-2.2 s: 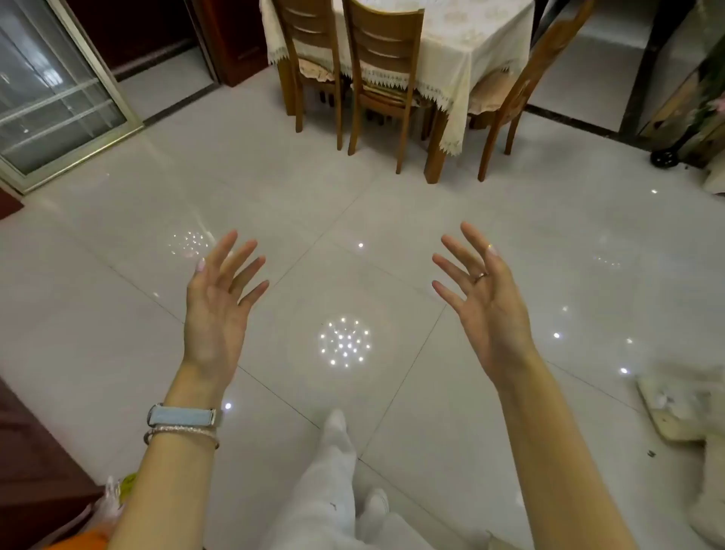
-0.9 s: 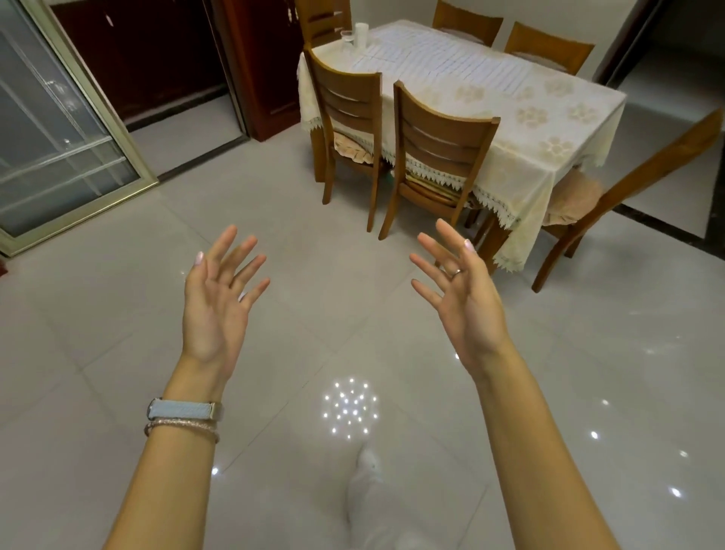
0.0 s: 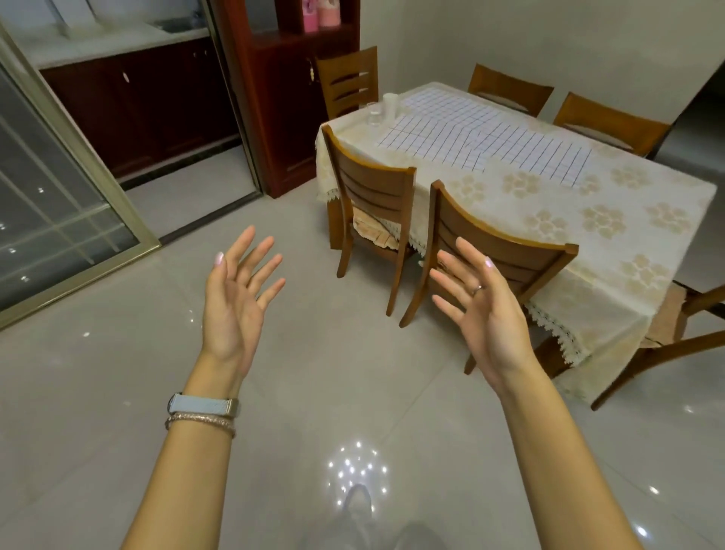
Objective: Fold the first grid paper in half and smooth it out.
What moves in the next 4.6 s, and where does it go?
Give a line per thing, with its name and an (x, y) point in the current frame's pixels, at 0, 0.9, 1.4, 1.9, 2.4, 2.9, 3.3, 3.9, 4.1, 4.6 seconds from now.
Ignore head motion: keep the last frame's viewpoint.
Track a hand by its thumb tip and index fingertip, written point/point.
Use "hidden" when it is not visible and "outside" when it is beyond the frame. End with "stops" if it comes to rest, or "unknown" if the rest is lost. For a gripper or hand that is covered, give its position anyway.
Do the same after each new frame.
white grid paper sheet: (436, 141) (436, 141) (436, 141) (436, 141) (436, 141) (436, 141) (436, 141) (428, 132) (427, 126) (441, 134)
left hand: (224, 251)/(255, 230) (297, 84)/(311, 82) (319, 57)/(333, 58) (350, 57)/(361, 62) (380, 111)/(385, 105) (381, 147)/(390, 139) (380, 148)/(389, 145) (389, 123)/(391, 127) (391, 116)/(396, 112) (400, 112)/(401, 108)
right hand: (483, 259)/(456, 239) (426, 92)/(414, 92) (414, 71)/(407, 71) (417, 69)/(416, 69) (406, 108)/(411, 105) (393, 144)/(400, 139) (389, 146)/(398, 142) (394, 134)/(396, 133) (406, 121)/(406, 117) (434, 121)/(434, 108)

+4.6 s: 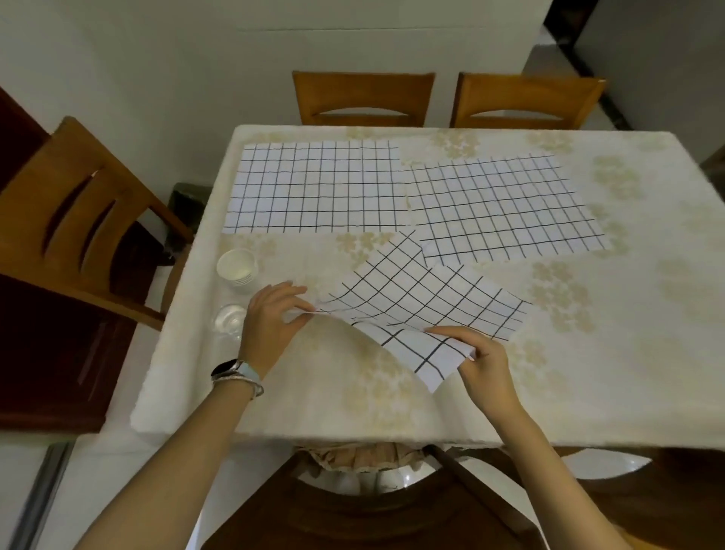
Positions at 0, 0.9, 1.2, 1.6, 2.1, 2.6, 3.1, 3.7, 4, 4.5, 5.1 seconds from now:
white grid paper sheet: (417, 306) (396, 349) (399, 373) (401, 386) (400, 387) (401, 386) (402, 374) (392, 312) (398, 313) (390, 312) (390, 312)
left hand: (310, 319)/(310, 312) (309, 341)/(307, 335) (322, 332)/(321, 330) (331, 335)/(326, 344) (335, 332)/(323, 337) (335, 344)/(312, 338) (332, 332)/(326, 343) (329, 262)/(323, 269) (334, 275)/(332, 262) (368, 348)/(367, 318) (347, 339)/(345, 308)
right hand: (441, 346)/(431, 328) (475, 356)/(475, 350) (477, 365)/(478, 362) (478, 374)/(484, 380) (478, 373)/(493, 374) (477, 377)/(496, 367) (480, 367)/(483, 368) (464, 318)/(467, 328) (467, 314)/(479, 301) (377, 346)/(382, 318) (413, 358)/(422, 331)

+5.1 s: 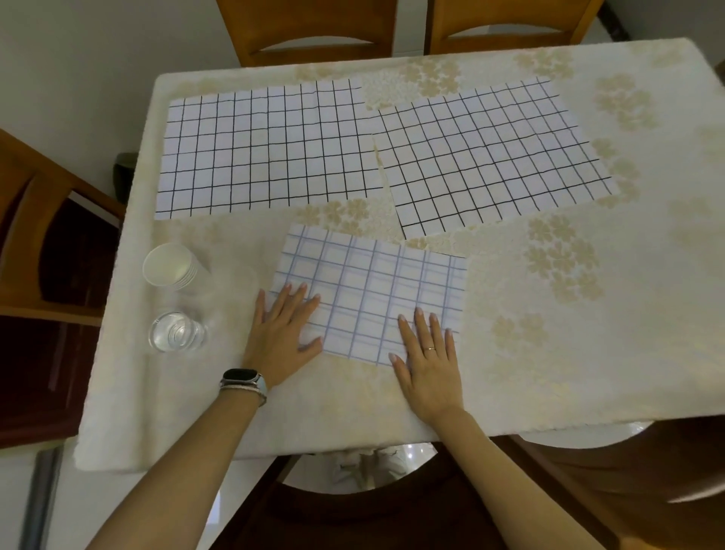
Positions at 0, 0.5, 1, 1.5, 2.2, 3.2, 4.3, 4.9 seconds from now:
white grid paper sheet: (368, 299) (368, 299) (364, 299) (351, 322) (327, 348) (319, 325) stops
left hand: (318, 336)/(313, 298) (424, 392)/(447, 362) (427, 384)/(447, 353) (366, 399)/(395, 377) (259, 369)/(267, 372) (250, 337)/(251, 347) (318, 346)/(290, 312) (289, 343)/(273, 313)
right hand: (396, 352)/(405, 317) (486, 376)/(497, 338) (490, 386)/(488, 340) (444, 368)/(431, 349) (388, 325)/(398, 329) (366, 282)/(371, 287) (316, 332)/(306, 303) (340, 321)/(337, 289)

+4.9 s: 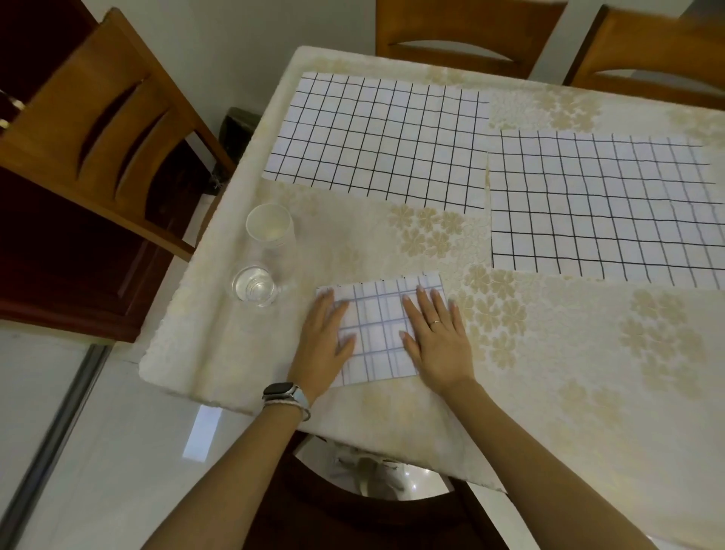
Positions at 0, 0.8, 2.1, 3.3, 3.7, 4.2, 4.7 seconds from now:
white grid paper sheet: (383, 328) (386, 328) (399, 327) (400, 336) stops
left hand: (351, 333)/(345, 300) (333, 349)/(329, 350) (412, 354)/(407, 346) (402, 360)/(379, 316) (410, 377)/(379, 315) (398, 381)/(369, 315) (366, 334)/(363, 326)
right hand: (405, 330)/(411, 298) (393, 360)/(392, 327) (438, 329)/(421, 341) (425, 333)/(423, 303) (403, 338)/(414, 300) (411, 354)/(424, 312) (439, 337)/(449, 310)

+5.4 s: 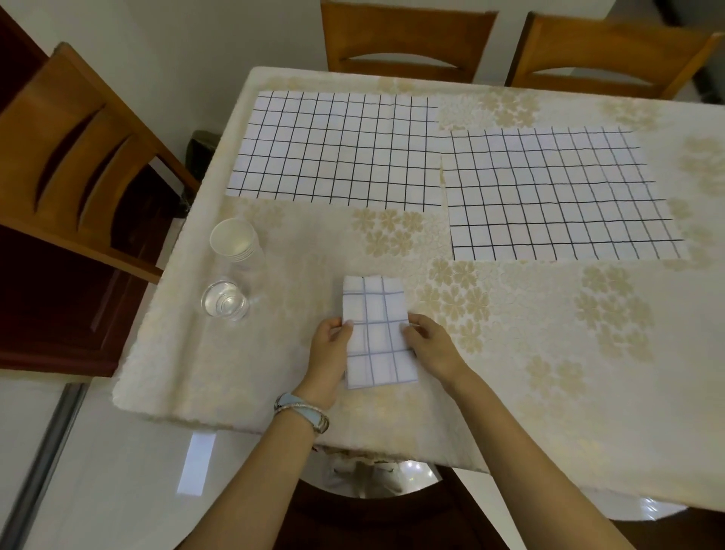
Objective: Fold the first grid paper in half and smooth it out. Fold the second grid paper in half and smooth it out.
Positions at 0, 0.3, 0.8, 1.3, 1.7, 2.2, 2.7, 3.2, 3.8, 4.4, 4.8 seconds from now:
white grid paper sheet: (377, 330) (393, 329) (459, 386) outside outside outside outside outside outside stops
left hand: (348, 320)/(350, 322) (362, 315)/(367, 313) (416, 348)/(428, 351) (709, 519)/(700, 499) outside outside outside outside outside outside outside
right hand: (404, 326)/(397, 317) (417, 321)/(398, 326) (499, 394)/(481, 373) outside outside outside outside outside outside outside outside

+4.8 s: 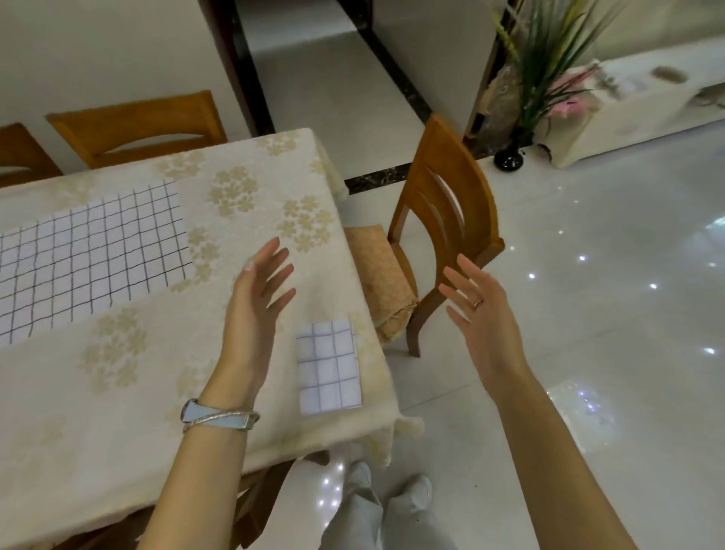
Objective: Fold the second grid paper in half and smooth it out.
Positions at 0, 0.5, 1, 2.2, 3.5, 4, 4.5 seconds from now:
left hand: (253, 261)/(278, 240) (419, 212)/(443, 199) (499, 119)/(514, 115) outside outside outside outside
right hand: (486, 270)/(457, 256) outside/(674, 230) outside outside outside outside outside

